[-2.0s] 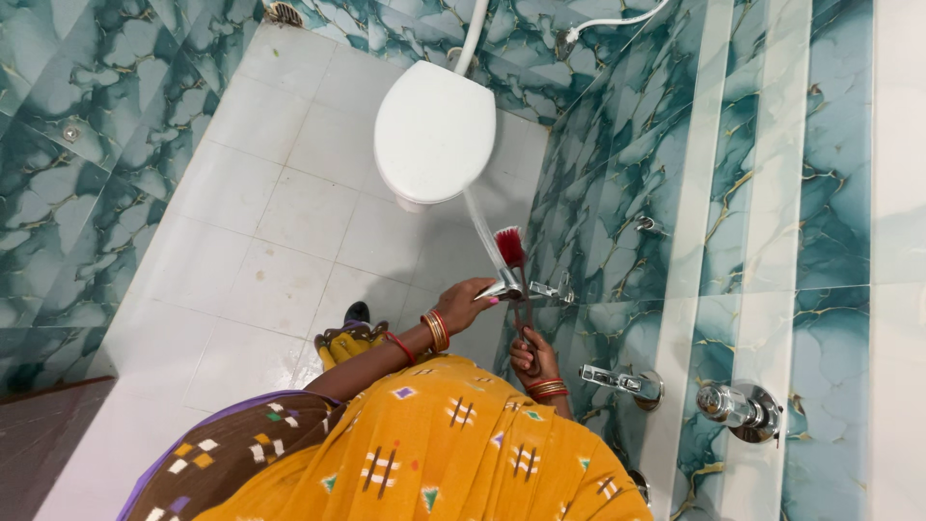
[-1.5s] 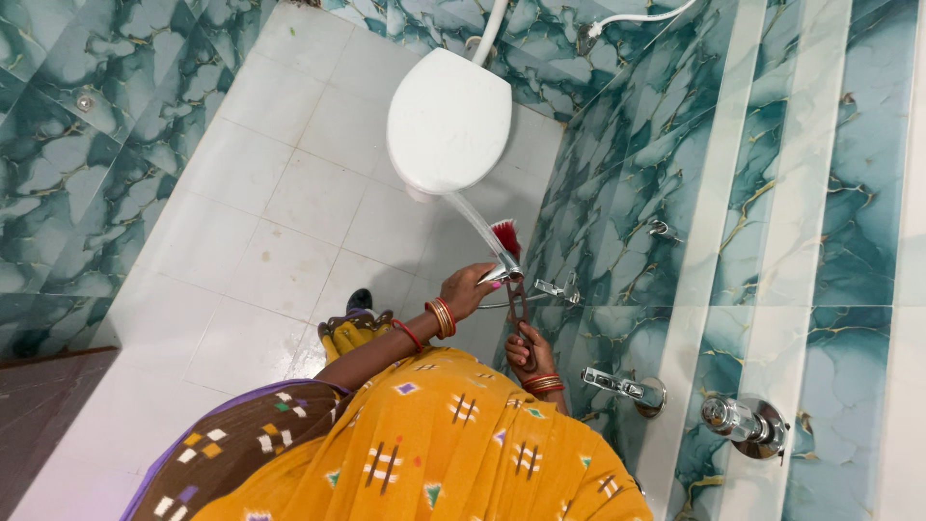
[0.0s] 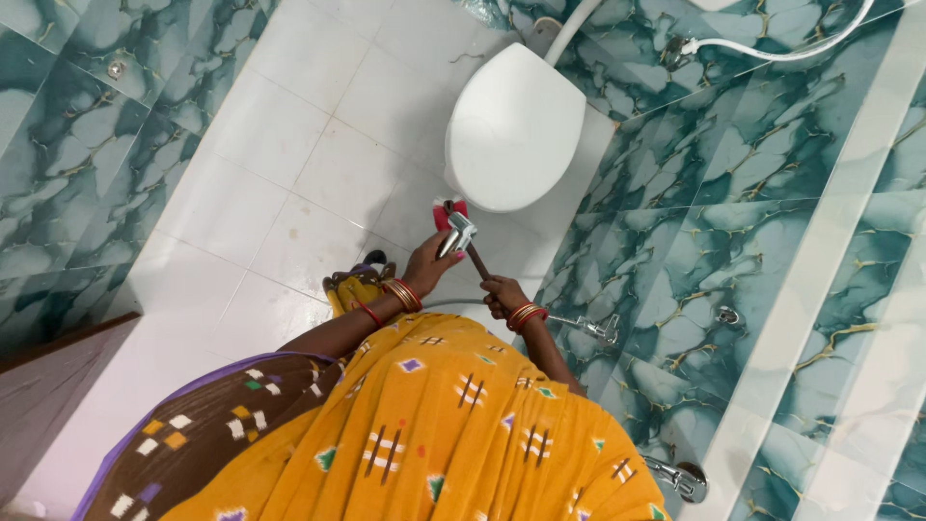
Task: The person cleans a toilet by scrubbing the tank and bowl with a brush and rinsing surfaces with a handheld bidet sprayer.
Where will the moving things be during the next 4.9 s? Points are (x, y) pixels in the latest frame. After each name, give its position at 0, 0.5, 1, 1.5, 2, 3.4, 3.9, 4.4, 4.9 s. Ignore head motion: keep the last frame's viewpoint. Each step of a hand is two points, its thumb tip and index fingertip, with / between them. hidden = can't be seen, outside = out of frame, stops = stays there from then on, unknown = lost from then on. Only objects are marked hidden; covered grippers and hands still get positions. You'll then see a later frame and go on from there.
red toilet brush with brown handle: (469, 246) (479, 228) (509, 221) (497, 209) (490, 211) (537, 182) (492, 203) (500, 209) (548, 173)
chrome handheld bidet sprayer: (456, 236) (432, 202) (439, 203) (468, 194) (443, 214) (492, 190) (547, 216) (547, 211) (551, 210)
left hand: (460, 256)/(454, 236) (443, 218)/(433, 202) (454, 213)/(440, 200) (484, 206)/(465, 191) (461, 223)/(446, 213) (508, 203)/(493, 191) (555, 234)/(542, 218) (557, 228)/(543, 211) (561, 227)/(546, 210)
right hand: (484, 284)/(480, 281) (498, 271)/(498, 263) (514, 277)/(522, 261) (535, 266)/(527, 253) (528, 254)/(521, 236) (589, 239)/(579, 222) (548, 233)/(547, 235) (551, 256)/(551, 232) (570, 244)/(575, 218)

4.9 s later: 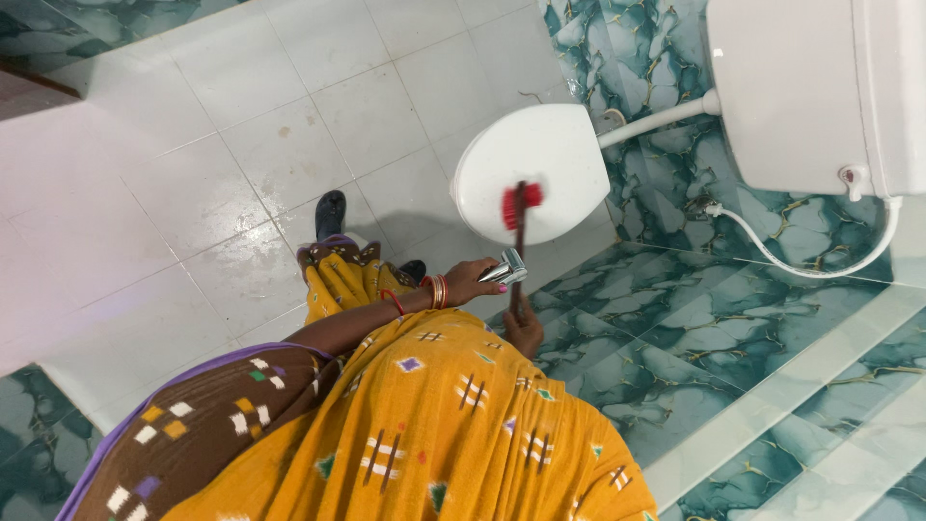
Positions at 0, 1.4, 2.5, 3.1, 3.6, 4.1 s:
red toilet brush with brown handle: (519, 236) (456, 234) (567, 236) (665, 162) (678, 189) (713, 199)
chrome handheld bidet sprayer: (503, 271) (469, 252) (513, 257) (506, 252) (503, 258) (528, 240)
white toilet lid and seat: (531, 174) (535, 164) (597, 170) (670, 122) (677, 113) (677, 117)
left hand: (504, 291)/(500, 269) (475, 269)/(468, 256) (512, 282)/(511, 259) (504, 277)/(507, 251) (503, 282)/(502, 263) (522, 266)/(527, 243)
right hand: (507, 310)/(523, 289) (474, 301)/(483, 286) (552, 336)/(570, 314) (632, 240)/(650, 225) (641, 256)/(659, 245) (639, 279)/(667, 265)

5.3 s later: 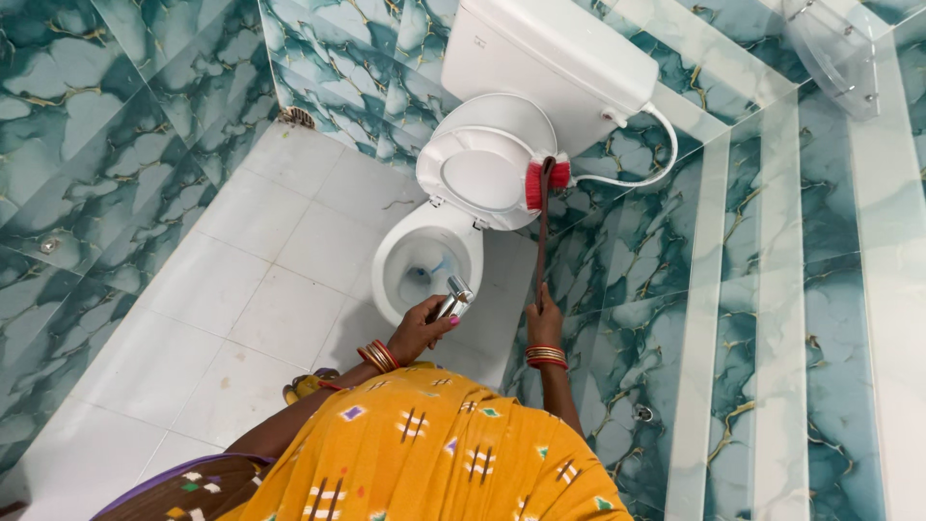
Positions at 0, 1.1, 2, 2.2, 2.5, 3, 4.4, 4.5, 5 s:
red toilet brush with brown handle: (544, 224) (557, 228) (536, 260) (493, 306) (472, 288) (491, 256) (548, 222) (542, 226) (495, 197)
chrome handheld bidet sprayer: (451, 300) (417, 325) (436, 333) (454, 331) (474, 315) (525, 261) (563, 262) stops
white toilet lid and seat: (488, 162) (498, 182) (512, 153) stops
left hand: (455, 321)/(458, 305) (415, 338)/(418, 330) (434, 346)/(439, 337) (450, 343)/(452, 333) (472, 326)/(472, 315) (520, 271)/(521, 254) (562, 273)/(561, 257) stops
right hand: (533, 307)/(545, 282) (541, 292)/(552, 271) (516, 325)/(518, 322) (485, 362)/(486, 359) (476, 351)/(473, 342) (499, 322)/(497, 321) (572, 291)/(579, 260) (569, 289)/(572, 259) (523, 242)/(530, 240)

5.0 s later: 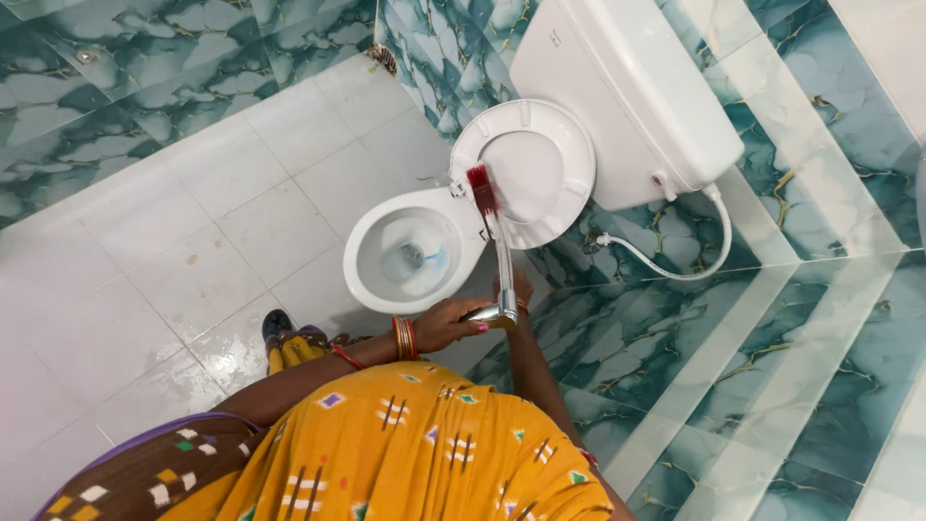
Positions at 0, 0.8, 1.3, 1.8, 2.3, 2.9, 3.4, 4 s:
red toilet brush with brown handle: (491, 217) (500, 204) (548, 195) (529, 165) (572, 181) (531, 240) (510, 238) (497, 224)
chrome handheld bidet sprayer: (496, 313) (499, 281) (516, 291) (526, 297) (544, 329) (534, 317) (527, 296) (508, 297)
left hand: (484, 328)/(497, 307) (483, 300)/(494, 276) (500, 310)/(509, 282) (507, 315)/(519, 284) (527, 343)/(542, 324) (525, 335)/(535, 310) (520, 309)/(522, 293) (502, 316)/(511, 293)
right hand: (496, 276)/(506, 278) (512, 276)/(514, 276) (554, 288)/(569, 263) (542, 255)/(554, 242) (568, 293)/(585, 267) (536, 291)/(535, 292) (510, 295)/(519, 282) (508, 280)/(515, 268)

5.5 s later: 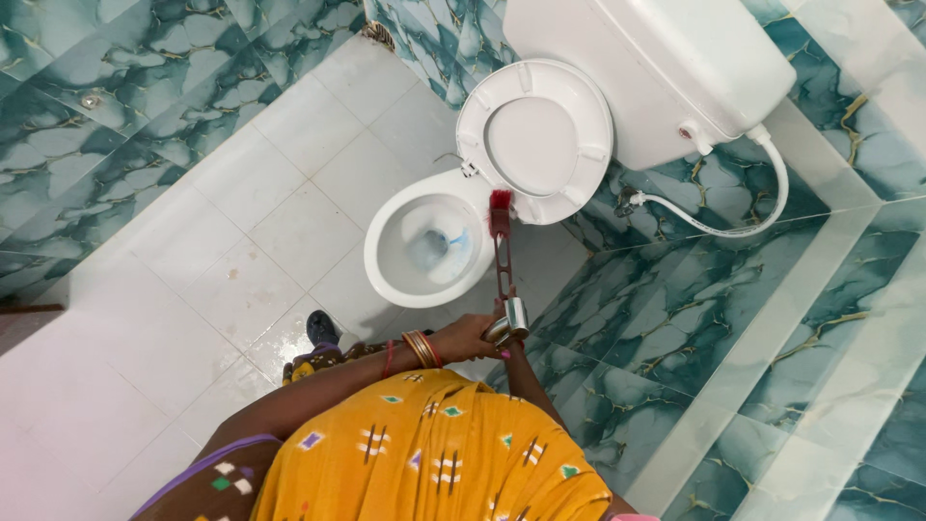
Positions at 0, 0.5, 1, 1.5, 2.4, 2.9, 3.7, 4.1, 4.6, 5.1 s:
red toilet brush with brown handle: (502, 246) (503, 261) (481, 246) (413, 217) (433, 207) (431, 200) (462, 251) (483, 249) (475, 260) (459, 275)
chrome handheld bidet sprayer: (506, 324) (483, 311) (456, 308) (407, 280) (413, 273) (419, 266) (450, 305) (455, 309) (455, 320) (447, 341)
left hand: (504, 356)/(503, 338) (485, 345)/(486, 335) (468, 330)/(467, 327) (420, 298)/(420, 299) (425, 291)/(424, 293) (429, 288)/(428, 289) (448, 328)/(449, 328) (455, 333)/(455, 332) (454, 344)/(454, 344) (446, 367)/(440, 369)
right hand: (507, 293)/(503, 300) (511, 289)/(490, 299) (489, 284)/(478, 304) (427, 266)/(430, 257) (434, 259)/(440, 251) (447, 245)/(433, 258) (460, 304)/(454, 319) (464, 311)/(459, 326) (465, 318)/(462, 333) (458, 331)/(458, 347)

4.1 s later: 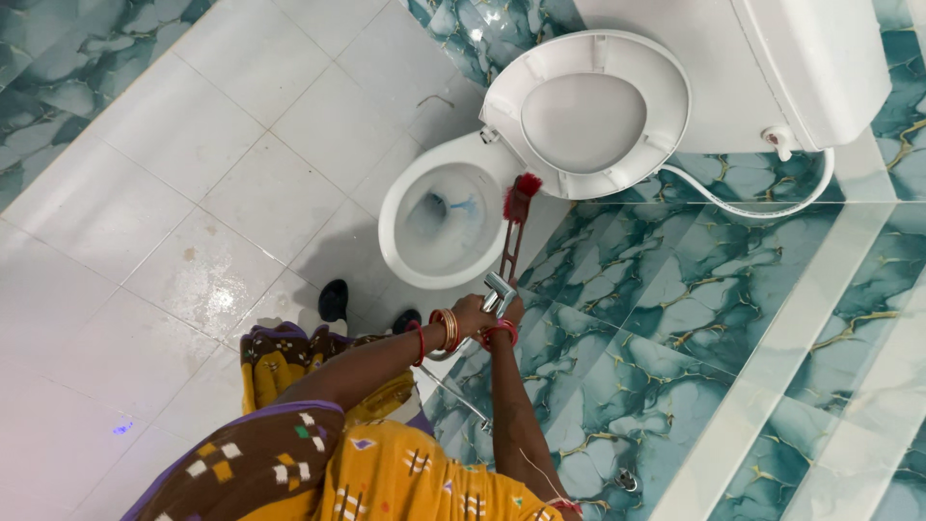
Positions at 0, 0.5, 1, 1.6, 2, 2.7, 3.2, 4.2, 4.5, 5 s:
red toilet brush with brown handle: (515, 229) (506, 240) (488, 254) (473, 282) (412, 276) (402, 242) (382, 243) (466, 214) (447, 228) (463, 187)
chrome handheld bidet sprayer: (496, 295) (495, 306) (485, 326) (472, 352) (427, 353) (422, 319) (404, 323) (472, 310) (476, 273) (480, 259)
left hand: (499, 322)/(495, 318) (496, 331)/(493, 329) (487, 352)/(477, 353) (477, 379)/(466, 377) (443, 373)/(435, 381) (436, 346)/(430, 347) (419, 347)/(411, 350) (486, 334)/(478, 335) (495, 292)/(491, 294) (495, 275)/(495, 277)
right hand: (496, 293)/(487, 306) (497, 299)/(489, 312) (488, 312)/(486, 326) (470, 355)/(477, 354) (441, 324)/(428, 334) (432, 308)/(428, 322) (414, 326)/(418, 312) (486, 251)/(492, 247) (479, 249)/(486, 247) (478, 238)/(486, 231)

